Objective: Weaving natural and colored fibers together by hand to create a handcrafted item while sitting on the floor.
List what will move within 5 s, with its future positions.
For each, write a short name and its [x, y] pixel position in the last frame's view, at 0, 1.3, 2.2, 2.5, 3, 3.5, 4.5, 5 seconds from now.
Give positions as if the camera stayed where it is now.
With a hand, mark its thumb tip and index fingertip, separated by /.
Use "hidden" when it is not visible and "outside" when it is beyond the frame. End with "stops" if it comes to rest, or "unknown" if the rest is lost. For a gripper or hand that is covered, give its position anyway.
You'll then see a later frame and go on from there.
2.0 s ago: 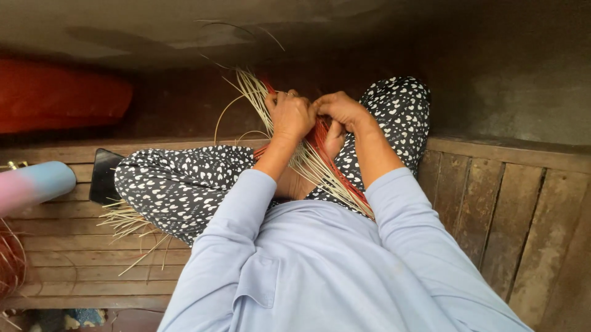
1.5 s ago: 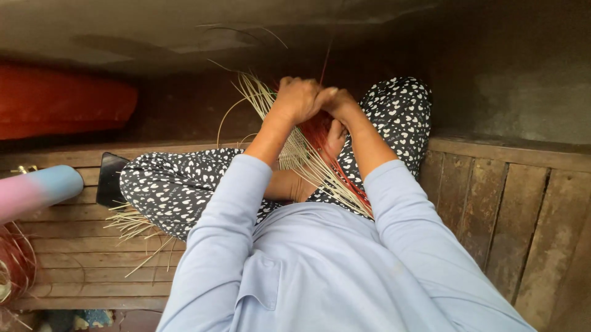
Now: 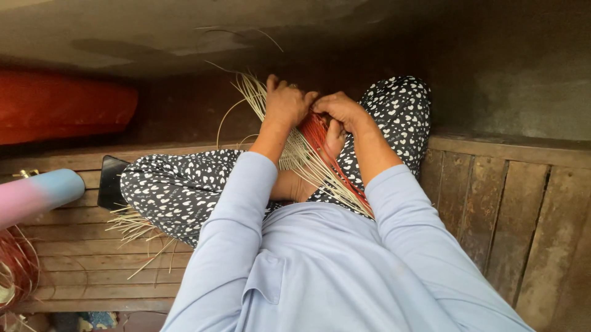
left hand: [320, 93]/[303, 102] [307, 94]/[298, 93] [323, 90]/[307, 103] [308, 94]/[299, 92] [214, 76]/[221, 77] [306, 111]/[300, 99] [272, 145]/[273, 144] [270, 143]/[273, 139]
right hand: [314, 109]/[311, 110] [311, 108]/[310, 108] [317, 96]/[315, 105] [312, 107]/[310, 108] [317, 109]/[310, 105] [313, 114]/[311, 111] [312, 102]/[310, 98] [312, 105]/[312, 101]

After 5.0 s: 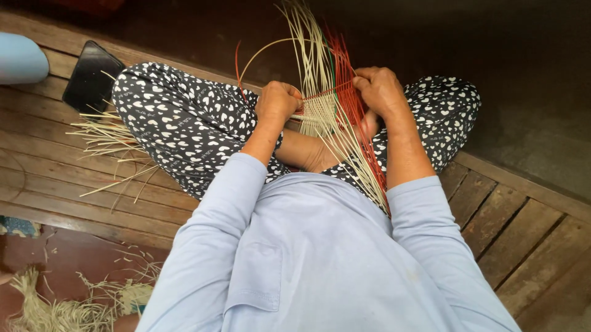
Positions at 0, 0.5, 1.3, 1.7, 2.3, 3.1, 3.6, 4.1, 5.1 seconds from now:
left hand: [296, 103]/[301, 99] [284, 80]/[291, 84] [283, 78]/[280, 80] [292, 114]/[290, 114] [137, 85]/[139, 71] [106, 83]/[107, 89] [303, 96]/[305, 96] [305, 98]/[304, 96] [300, 86]/[297, 90]
right hand: [356, 78]/[354, 73] [356, 75]/[354, 76] [358, 75]/[354, 75] [357, 75]/[356, 77] [361, 79]/[359, 83] [356, 77]/[352, 75] [356, 76]/[353, 74] [358, 75]/[354, 72] [301, 55]/[302, 15]

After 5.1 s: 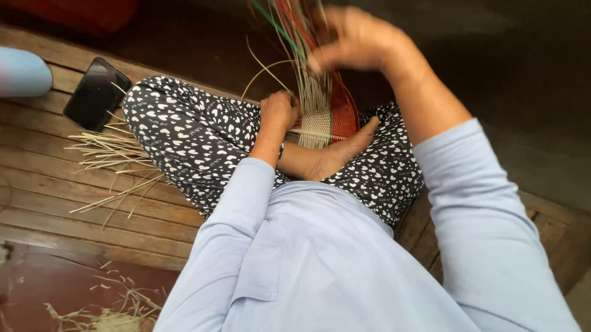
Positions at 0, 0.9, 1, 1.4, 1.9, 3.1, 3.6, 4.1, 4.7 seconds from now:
woven piece of natural and red fibers: [324, 118] [314, 129] stops
left hand: [296, 102]/[293, 106] [293, 110]/[290, 104] [296, 114]/[292, 103] [301, 110]/[295, 107] [294, 107]/[291, 106] [303, 116]/[296, 114] [294, 110]/[293, 110] [298, 111]/[297, 111] [304, 115]/[300, 116]
right hand: [304, 72]/[303, 38] [303, 124]/[305, 120] [305, 122]/[307, 118] [307, 112]/[309, 111] [305, 122]/[309, 119] [307, 106]/[309, 105] [308, 121]/[314, 119] [309, 106]/[317, 108] [312, 102]/[317, 105]

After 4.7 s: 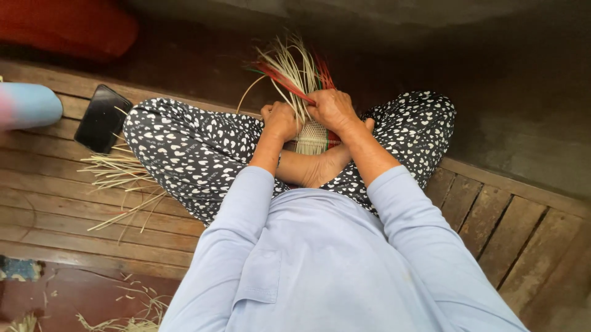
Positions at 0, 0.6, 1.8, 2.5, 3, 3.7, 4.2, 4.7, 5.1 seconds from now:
left hand: [300, 119]/[297, 120] [300, 121]/[297, 122] [315, 119]/[303, 122] [303, 116]/[297, 116] [313, 118]/[303, 121] [314, 113]/[304, 112] [306, 119]/[299, 120] [304, 115]/[302, 118] [311, 119]/[308, 119]
right hand: [306, 107]/[311, 109] [308, 111]/[316, 112] [310, 109]/[317, 111] [312, 119]/[319, 119] [311, 105]/[320, 106] [315, 116]/[322, 117] [315, 110]/[326, 111] [315, 125]/[326, 120] [309, 104]/[321, 103]

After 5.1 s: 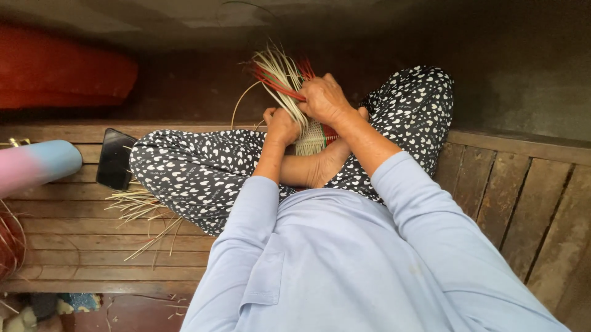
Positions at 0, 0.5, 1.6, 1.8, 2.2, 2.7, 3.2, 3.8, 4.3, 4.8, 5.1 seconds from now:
left hand: [303, 119]/[301, 120] [303, 119]/[300, 122] [300, 115]/[296, 119] [301, 114]/[297, 116] [295, 114]/[294, 117] [303, 114]/[296, 118] [310, 114]/[302, 119] [313, 114]/[301, 117] [306, 107]/[305, 110] [310, 110]/[301, 115] [311, 112]/[303, 116]
right hand: [295, 106]/[307, 102] [305, 114]/[317, 107] [316, 116]/[315, 111] [306, 113]/[312, 109] [304, 110]/[312, 108] [304, 100]/[311, 98] [310, 107]/[319, 101] [316, 118]/[323, 111] [313, 110]/[317, 106] [310, 109]/[315, 106] [313, 98]/[314, 97]

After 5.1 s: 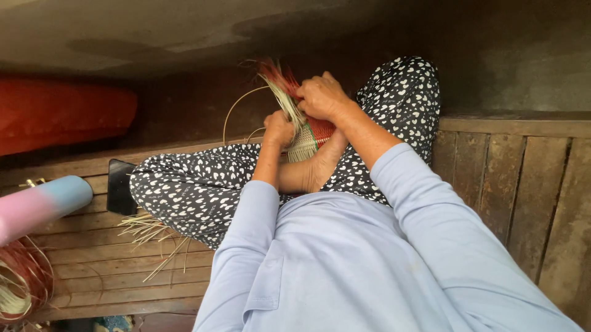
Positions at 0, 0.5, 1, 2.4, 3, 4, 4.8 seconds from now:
left hand: [300, 117]/[294, 122] [293, 113]/[293, 118] [298, 114]/[293, 120] [306, 116]/[306, 117] [310, 113]/[308, 116] [312, 111]/[309, 114] [314, 107]/[312, 110]
right hand: [299, 104]/[301, 102] [308, 121]/[309, 116] [304, 107]/[308, 104] [310, 107]/[314, 104] [308, 101]/[313, 98] [304, 102]/[306, 100] [304, 101]/[307, 99]

